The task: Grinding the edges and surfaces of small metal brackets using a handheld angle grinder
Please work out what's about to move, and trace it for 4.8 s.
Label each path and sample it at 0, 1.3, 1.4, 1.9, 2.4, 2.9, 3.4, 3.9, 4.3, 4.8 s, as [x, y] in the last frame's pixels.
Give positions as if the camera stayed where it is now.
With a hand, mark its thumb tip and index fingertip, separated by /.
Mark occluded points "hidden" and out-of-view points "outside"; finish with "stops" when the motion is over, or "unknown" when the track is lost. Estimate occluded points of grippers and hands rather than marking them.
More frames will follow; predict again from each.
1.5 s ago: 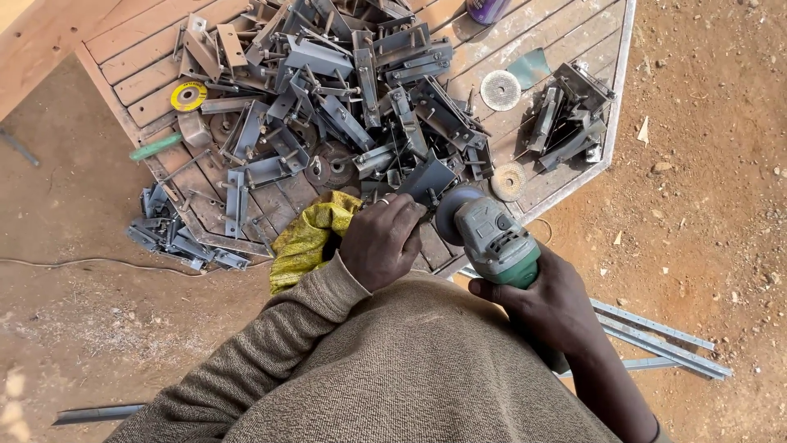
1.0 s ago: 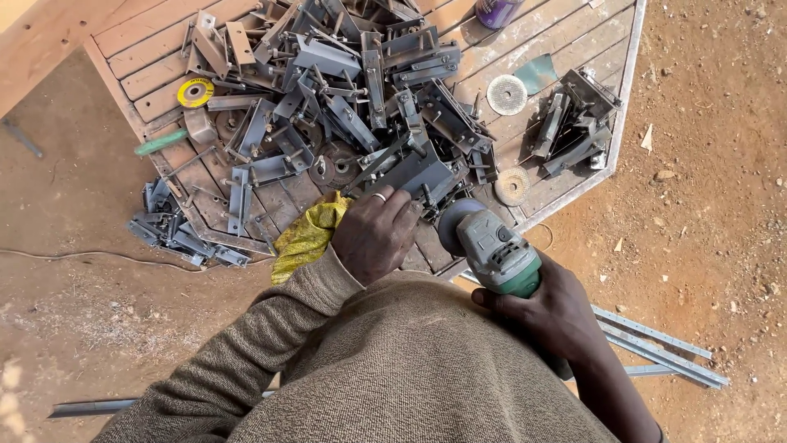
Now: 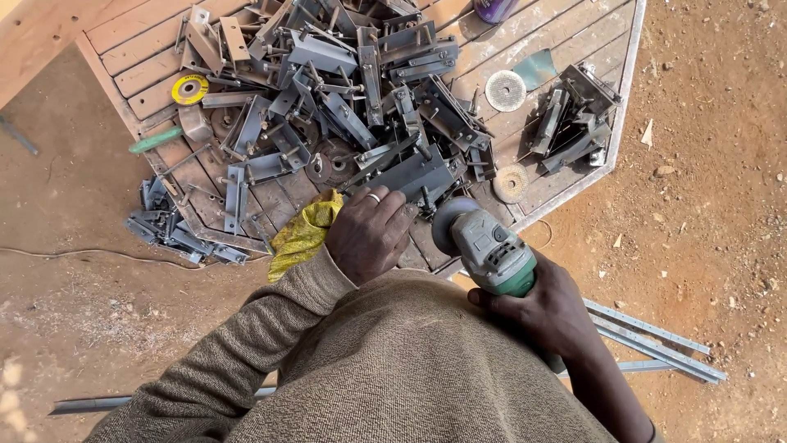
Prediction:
green and grey angle grinder: [502, 263] [507, 270] [509, 271] [531, 262] [530, 260] [545, 266] [531, 261] [530, 265] stops
grey metal bracket with bolts: [411, 182] [391, 207] [394, 210] [440, 180] [468, 177] [459, 165] [473, 176] [439, 180] stops
left hand: [406, 220]/[411, 209] [376, 204]/[380, 201] [383, 208]/[383, 205] [428, 190]/[430, 191] [457, 199]/[458, 206] [447, 180]/[441, 186] [456, 195]/[456, 202] [440, 211]/[432, 205] [442, 219]/[437, 219] [442, 215]/[435, 212]
right hand: [466, 300]/[497, 273] [470, 300]/[499, 283] [472, 300]/[501, 283] [501, 295]/[507, 272] [501, 298]/[502, 275] [516, 294]/[517, 277] [503, 292]/[503, 271] [501, 293]/[502, 269] [497, 300]/[500, 277] [496, 306]/[502, 280]

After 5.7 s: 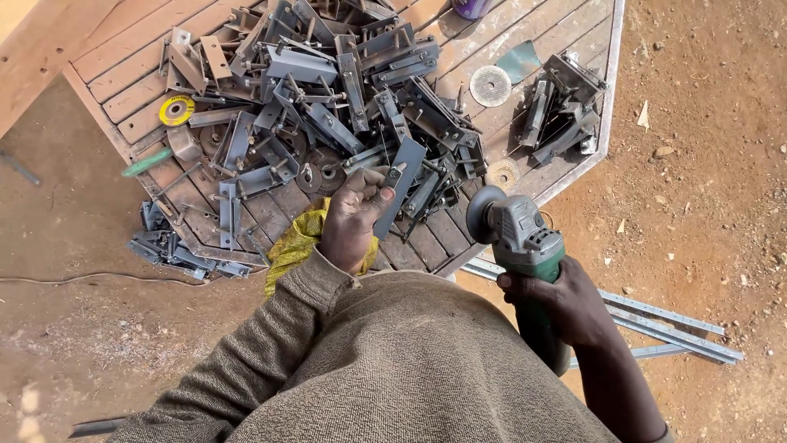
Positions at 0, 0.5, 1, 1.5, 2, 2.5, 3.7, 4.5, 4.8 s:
green and grey angle grinder: [531, 258] [546, 230] [577, 175] [553, 161] [573, 157] [554, 194] [508, 137] [508, 149] [506, 147]
grey metal bracket with bolts: [397, 185] [397, 221] [426, 219] [474, 213] [489, 228] [424, 250] [379, 276] [387, 197] [386, 201]
left hand: [392, 188]/[390, 189] [371, 200]/[363, 198] [411, 209]/[403, 173] [509, 249]/[491, 225] [506, 251]/[503, 243] [409, 227]/[385, 234] [378, 255]/[379, 253] [390, 192]/[405, 184] [376, 172]/[402, 168]
right hand: [495, 286]/[502, 275] [573, 209]/[529, 214] [598, 150]/[560, 157] [559, 124]/[544, 133] [605, 173]/[542, 159] [580, 193]/[528, 186] [496, 167]/[514, 133] [503, 186]/[524, 172] [495, 187]/[524, 175]

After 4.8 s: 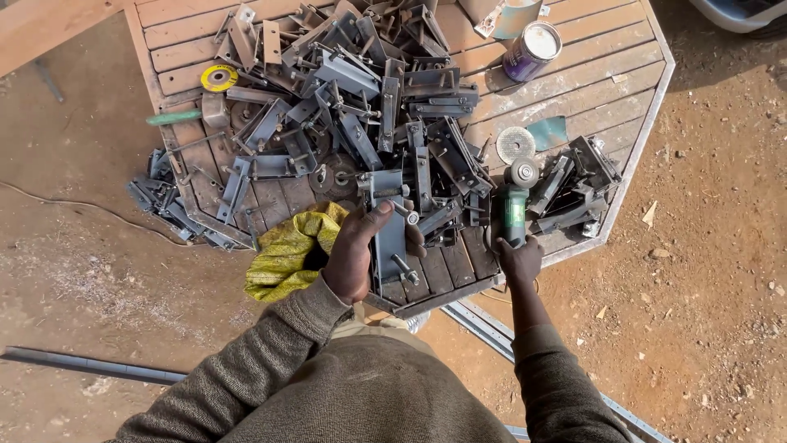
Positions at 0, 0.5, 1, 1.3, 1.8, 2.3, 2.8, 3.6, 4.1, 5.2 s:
grey metal bracket with bolts: [390, 231] [368, 234] [354, 238] [369, 251] [384, 259] [383, 247] [388, 261] [413, 326] [436, 345] [333, 346]
left hand: [390, 203]/[414, 204] [395, 209]/[402, 236] [404, 214]/[380, 220] [414, 226]/[379, 225] [430, 238]/[395, 218] [420, 220]/[387, 225] [416, 240]/[392, 240] [426, 279]/[430, 271] [438, 292]/[439, 290] [312, 283]/[338, 245]
right hand: [495, 241]/[525, 238] [405, 255]/[410, 240] [394, 261]/[422, 253] [434, 234]/[415, 281] [415, 262]/[427, 262] [392, 282]/[410, 278] [426, 289]/[433, 289] [439, 295]/[427, 314] [471, 290]/[449, 335] [382, 362]/[399, 360]

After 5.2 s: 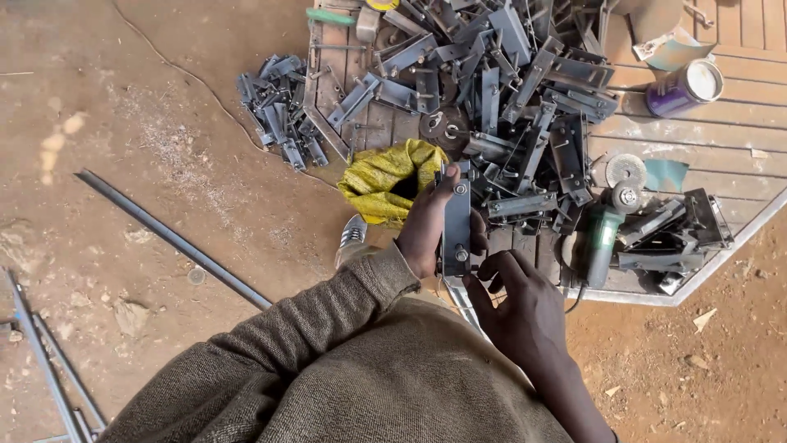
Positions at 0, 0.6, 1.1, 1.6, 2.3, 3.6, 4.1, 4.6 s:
green and grey angle grinder: [607, 234] [607, 234] [607, 234] [607, 234] [607, 234] [594, 225] [623, 227] [551, 238]
grey metal bracket with bolts: [455, 226] [217, 57] [233, 42] [265, 83] [264, 15] hidden hidden hidden
yellow woven sack: [391, 182] [391, 182] [391, 182] [391, 182] [391, 182] [413, 149] [415, 154] [408, 152]
left hand: [452, 168]/[458, 164] [232, 66]/[247, 67] [246, 46]/[234, 42] [261, 89]/[259, 94] [322, 67]/[323, 61] [391, 145]/[407, 126] [416, 182]/[431, 128] [354, 109]/[349, 103]
right hand: [469, 277]/[486, 282] [276, 133]/[288, 136] [263, 123]/[267, 123] [275, 126]/[277, 125] [365, 145]/[373, 150] [566, 242]/[593, 251] [590, 244]/[586, 239] [530, 243]/[523, 249]

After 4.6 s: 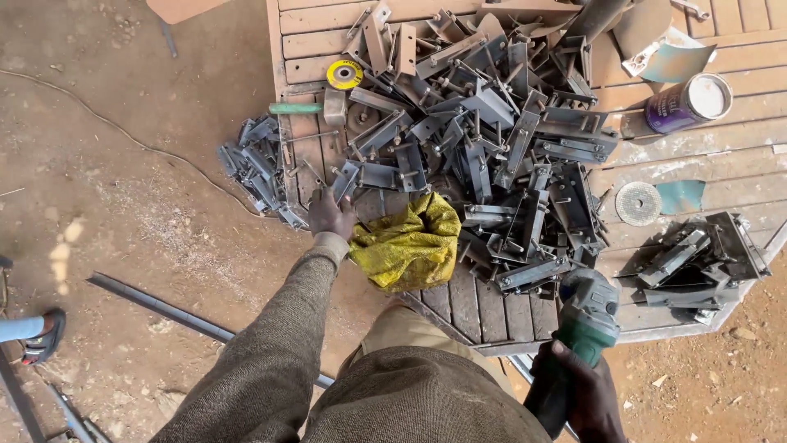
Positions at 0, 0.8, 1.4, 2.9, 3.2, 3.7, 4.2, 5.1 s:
green and grey angle grinder: [580, 338] [552, 336] [597, 350] outside outside outside outside outside
grey metal bracket with bolts: [389, 176] [406, 170] [482, 197] [600, 298] [600, 298] [549, 239] [554, 285] [575, 317]
left hand: [345, 196]/[339, 189] [390, 181]/[398, 171] [470, 173]/[473, 155] outside/[718, 440] [669, 407]/[643, 408] [549, 246]/[543, 227] [556, 276]/[552, 250] [579, 270]/[556, 261]
right hand: [559, 344]/[551, 344] [524, 363]/[527, 347] [560, 355]/[560, 350] outside/[784, 384] [758, 400]/[758, 399] outside outside outside

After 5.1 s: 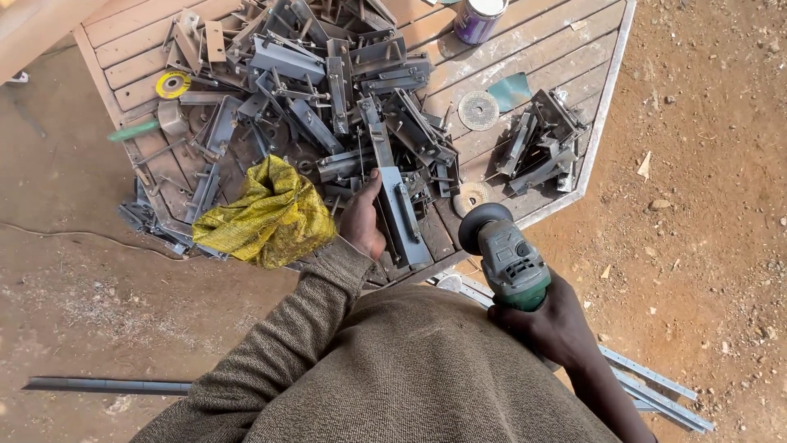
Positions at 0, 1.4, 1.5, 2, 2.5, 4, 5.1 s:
green and grey angle grinder: [518, 278] [491, 272] [490, 273] [498, 267] [493, 268] [502, 259] [511, 260]
grey metal bracket with bolts: [403, 218] [407, 194] [408, 197] [406, 185] [403, 180] [398, 202] [397, 199]
left hand: [377, 171]/[377, 177] [402, 138]/[388, 169] [408, 136]/[392, 169] [391, 125]/[388, 149] [373, 130]/[374, 138] [403, 193]/[402, 181] [365, 181]/[372, 158]
right hand: [492, 313]/[507, 284] [471, 301]/[497, 275] [469, 301]/[496, 275] [473, 307]/[483, 279] [477, 315]/[477, 284] [479, 303]/[486, 277] [483, 295]/[495, 280]

